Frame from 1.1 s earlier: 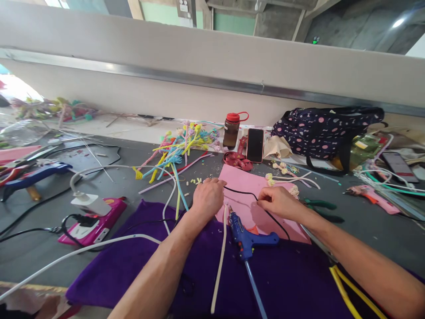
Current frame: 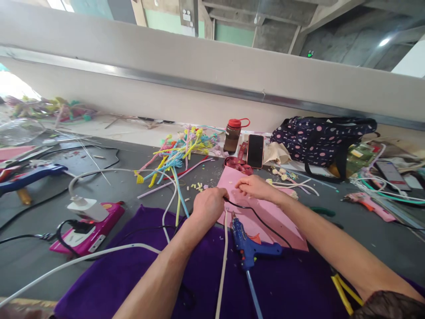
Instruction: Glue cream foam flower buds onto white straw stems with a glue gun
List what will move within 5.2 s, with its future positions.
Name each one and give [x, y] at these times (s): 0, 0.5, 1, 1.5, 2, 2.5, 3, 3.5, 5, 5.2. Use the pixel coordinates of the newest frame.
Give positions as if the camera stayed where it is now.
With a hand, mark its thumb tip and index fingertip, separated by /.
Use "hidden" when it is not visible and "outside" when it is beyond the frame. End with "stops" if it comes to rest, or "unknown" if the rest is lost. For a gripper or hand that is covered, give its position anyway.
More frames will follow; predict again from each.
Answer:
blue hot glue gun: [248, 248] [248, 248] [248, 248] [247, 246] [286, 214] [285, 208] [287, 200] [264, 182] [266, 200] [272, 201]
black glue gun power cord: [247, 207] [248, 211] [247, 212] [250, 210] [250, 218] [250, 218] [251, 216] [212, 195] [205, 201] [205, 201]
left hand: [219, 200]/[227, 200] [222, 204]/[227, 205] [222, 204]/[227, 205] [229, 202]/[230, 192] [232, 196]/[233, 189] [232, 193]/[235, 190] [239, 194]/[240, 195] [266, 213]/[257, 219] [243, 203]/[244, 207] [242, 203]/[243, 206]
right hand: [241, 187]/[234, 189] [247, 188]/[245, 190] [252, 196]/[249, 197] [264, 259]/[253, 239] [287, 228]/[277, 219] [287, 217]/[276, 217] [290, 201]/[278, 200] [270, 188]/[257, 186] [269, 205]/[260, 198] [275, 202]/[263, 196]

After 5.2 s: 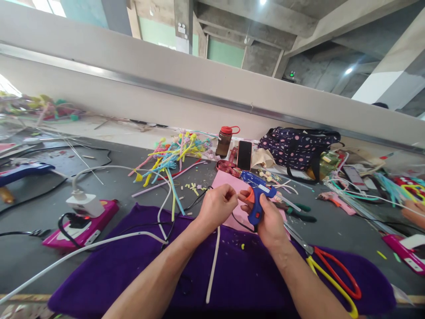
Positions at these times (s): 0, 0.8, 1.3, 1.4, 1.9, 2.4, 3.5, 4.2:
blue hot glue gun: [257, 192] [258, 192] [258, 193] [255, 194] [257, 194] [252, 194] [246, 201] [246, 201]
black glue gun power cord: [209, 187] [209, 187] [209, 187] [209, 187] [209, 187] [228, 201] [226, 199] [226, 199]
left hand: [233, 197]/[234, 200] [242, 198]/[240, 201] [241, 191]/[243, 194] [242, 192]/[242, 197] [243, 192]/[239, 200] [223, 183]/[223, 185] [213, 184]/[221, 180] [222, 185]/[226, 180]
right hand: [260, 194]/[251, 191] [262, 194]/[251, 193] [262, 197]/[248, 198] [261, 197]/[246, 203] [263, 196]/[248, 198] [251, 195]/[249, 198] [233, 141]/[235, 142] [215, 125]/[225, 124]

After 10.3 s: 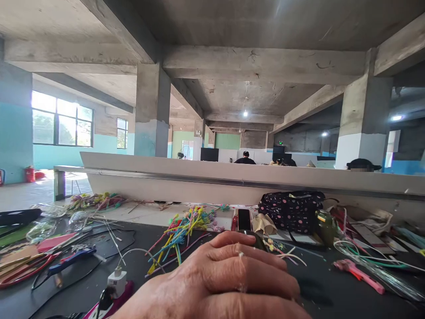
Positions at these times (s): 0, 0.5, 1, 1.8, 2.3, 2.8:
water bottle with red lid: hidden outside outside [253, 310] [253, 313] [252, 307]

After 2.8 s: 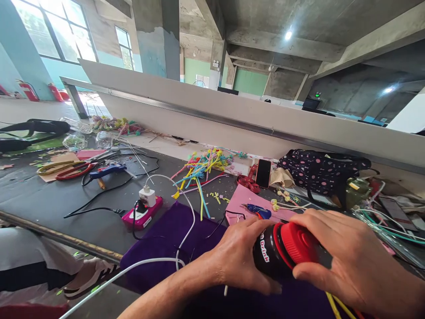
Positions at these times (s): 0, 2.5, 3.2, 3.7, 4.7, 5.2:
water bottle with red lid: [279, 250] [242, 156] [245, 155] stops
white stem with flower bud: [226, 290] [226, 290] [226, 290] [226, 290] [252, 234] [240, 231]
right hand: [300, 274]/[290, 224] [241, 145]/[250, 141] [285, 244]/[275, 223] [256, 252]/[251, 253] [251, 227]/[252, 234] [259, 217]/[256, 224]

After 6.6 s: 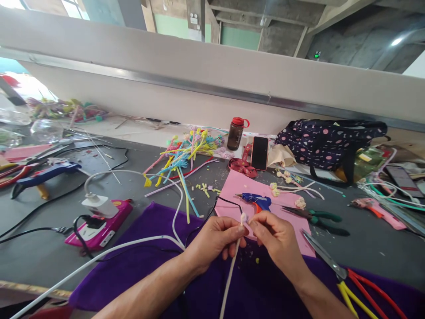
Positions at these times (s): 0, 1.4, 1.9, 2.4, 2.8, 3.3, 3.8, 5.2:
white stem with flower bud: [231, 269] [240, 265] [238, 265] [234, 271] [232, 271] [230, 274] [231, 269] [223, 269]
left hand: [247, 226]/[248, 239] [238, 215]/[244, 221] [240, 219]/[243, 228] [243, 226]/[250, 239] [247, 232]/[252, 245] [249, 235]/[252, 247] [249, 231]/[248, 247] [249, 237]/[245, 248]
right hand: [253, 223]/[252, 229] [246, 224]/[243, 232] [245, 222]/[245, 234] [254, 215]/[248, 215] [250, 224]/[244, 220] [249, 226]/[243, 224] [245, 231]/[245, 228] [247, 238]/[241, 221]

